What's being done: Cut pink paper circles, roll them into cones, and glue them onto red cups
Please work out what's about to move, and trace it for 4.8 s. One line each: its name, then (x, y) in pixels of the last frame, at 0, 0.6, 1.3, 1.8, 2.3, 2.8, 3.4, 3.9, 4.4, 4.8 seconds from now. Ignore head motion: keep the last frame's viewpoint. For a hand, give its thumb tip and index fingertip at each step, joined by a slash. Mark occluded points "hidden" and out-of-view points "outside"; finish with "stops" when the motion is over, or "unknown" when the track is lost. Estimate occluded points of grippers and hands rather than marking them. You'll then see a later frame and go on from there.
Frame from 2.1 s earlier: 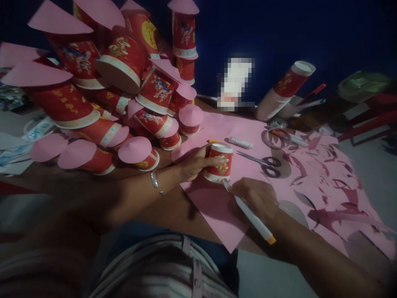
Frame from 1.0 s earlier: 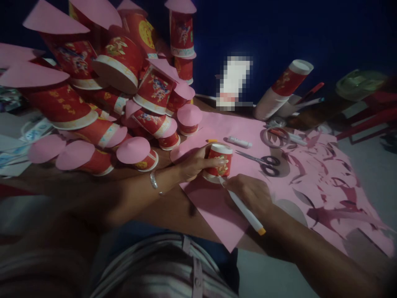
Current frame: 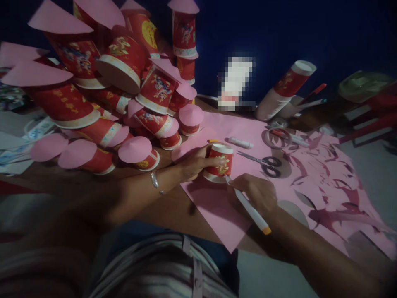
white marker with orange end: (248, 207) (247, 208) (249, 213) (247, 213) (247, 211) (248, 211) (245, 214) (243, 212) (249, 219) (246, 216)
right hand: (233, 184)/(233, 193) (232, 187)/(231, 193) (230, 191)/(230, 195) (228, 193)/(228, 195) (229, 191)/(229, 194) (235, 194)/(232, 201) (228, 195)/(226, 198) (224, 193)/(223, 193) (229, 197)/(227, 202) (229, 200)/(224, 202)

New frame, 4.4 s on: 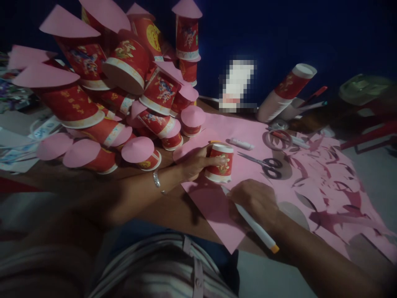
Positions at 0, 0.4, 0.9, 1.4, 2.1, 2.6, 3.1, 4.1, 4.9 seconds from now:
white marker with orange end: (250, 219) (247, 216) (251, 216) (250, 211) (250, 211) (248, 208) stops
right hand: (231, 198)/(228, 202) (230, 200)/(225, 202) (231, 197)/(227, 198) (231, 192)/(230, 192) (231, 191)/(230, 192) stops

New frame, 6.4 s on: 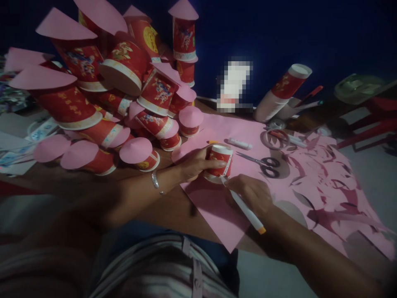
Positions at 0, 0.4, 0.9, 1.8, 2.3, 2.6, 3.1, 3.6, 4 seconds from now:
right hand: (228, 188)/(225, 188) (229, 184)/(229, 189) (231, 185)/(230, 191) (230, 192)/(228, 195) (226, 193)/(225, 197) (227, 192)/(227, 194) (232, 190)/(231, 197) (226, 194)/(224, 196) (225, 193)/(223, 194)

